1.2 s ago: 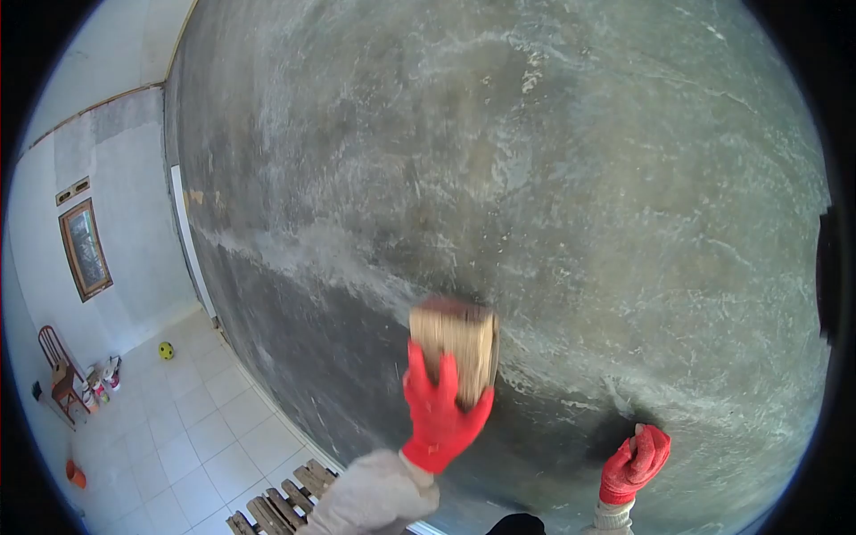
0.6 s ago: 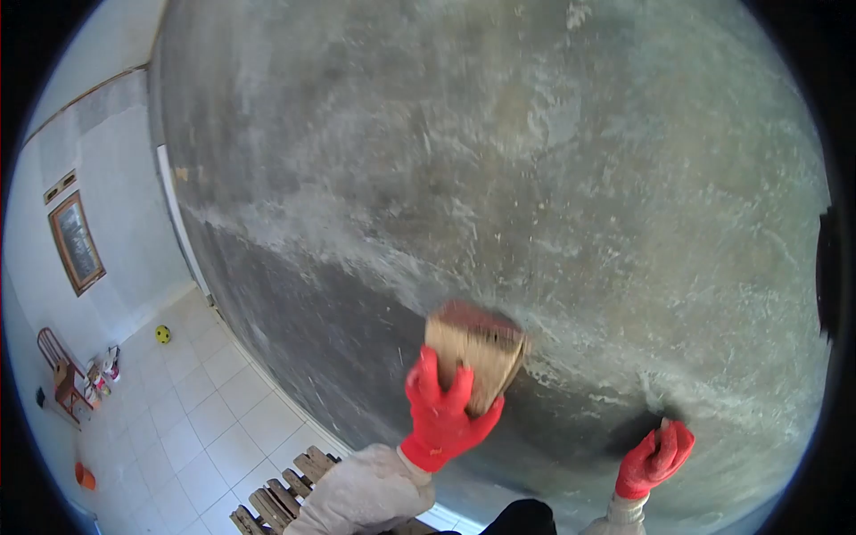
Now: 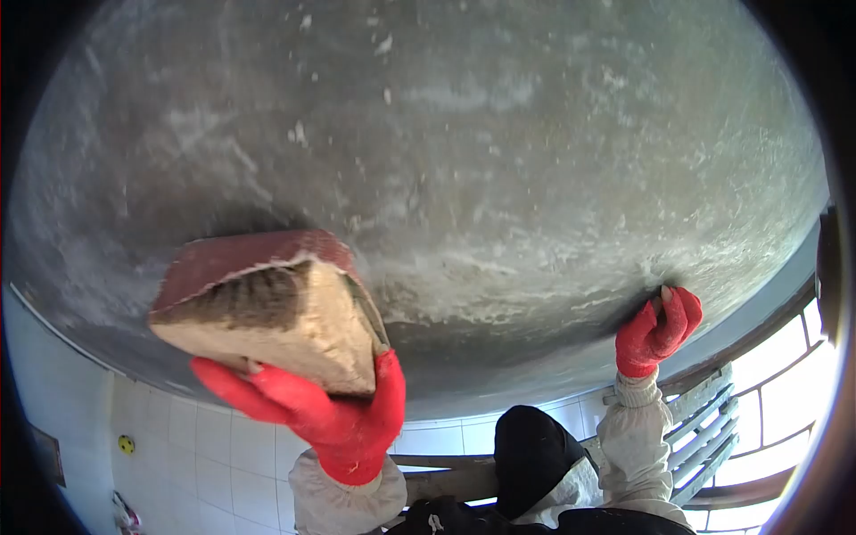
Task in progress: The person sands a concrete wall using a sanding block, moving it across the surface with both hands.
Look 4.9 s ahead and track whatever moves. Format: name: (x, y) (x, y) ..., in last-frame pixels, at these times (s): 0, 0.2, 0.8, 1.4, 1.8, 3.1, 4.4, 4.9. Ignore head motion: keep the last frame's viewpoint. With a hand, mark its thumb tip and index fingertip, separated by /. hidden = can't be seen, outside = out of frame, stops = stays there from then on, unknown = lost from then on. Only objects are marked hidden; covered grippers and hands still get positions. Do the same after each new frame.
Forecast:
wooden sanding block with sandpaper: (274, 310) (286, 316) (390, 346) (324, 337) (338, 325) (333, 327) (394, 130) (614, 232)
left hand: (374, 346)/(252, 356) (384, 353)/(259, 355) (406, 372)/(384, 373) (392, 361)/(307, 359) (426, 299)/(190, 288) (425, 300)/(195, 310) (526, 246)/(372, 99) outside

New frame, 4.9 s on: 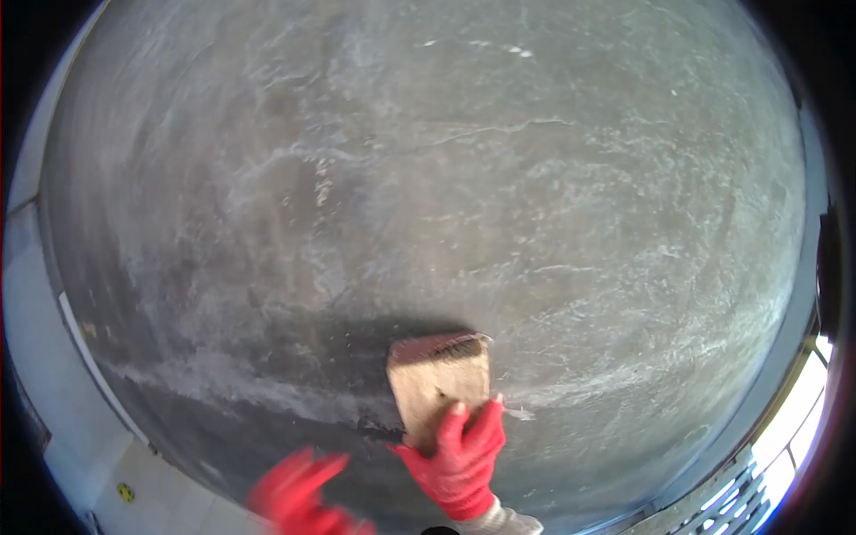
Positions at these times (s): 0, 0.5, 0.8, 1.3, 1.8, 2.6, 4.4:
wooden sanding block with sandpaper: (440, 388) (622, 369) (621, 386) (592, 421) (580, 427) (591, 302) (465, 300)
left hand: (402, 479)/(375, 435) outside outside/(506, 488) (517, 519)/(518, 471) (499, 514)/(495, 469) outside/(465, 505) outside
right hand: (406, 434)/(459, 396) (569, 403)/(653, 363) (571, 422)/(643, 385) (547, 453)/(620, 421) (534, 454)/(598, 431) (538, 362)/(599, 302) (423, 359)/(462, 295)

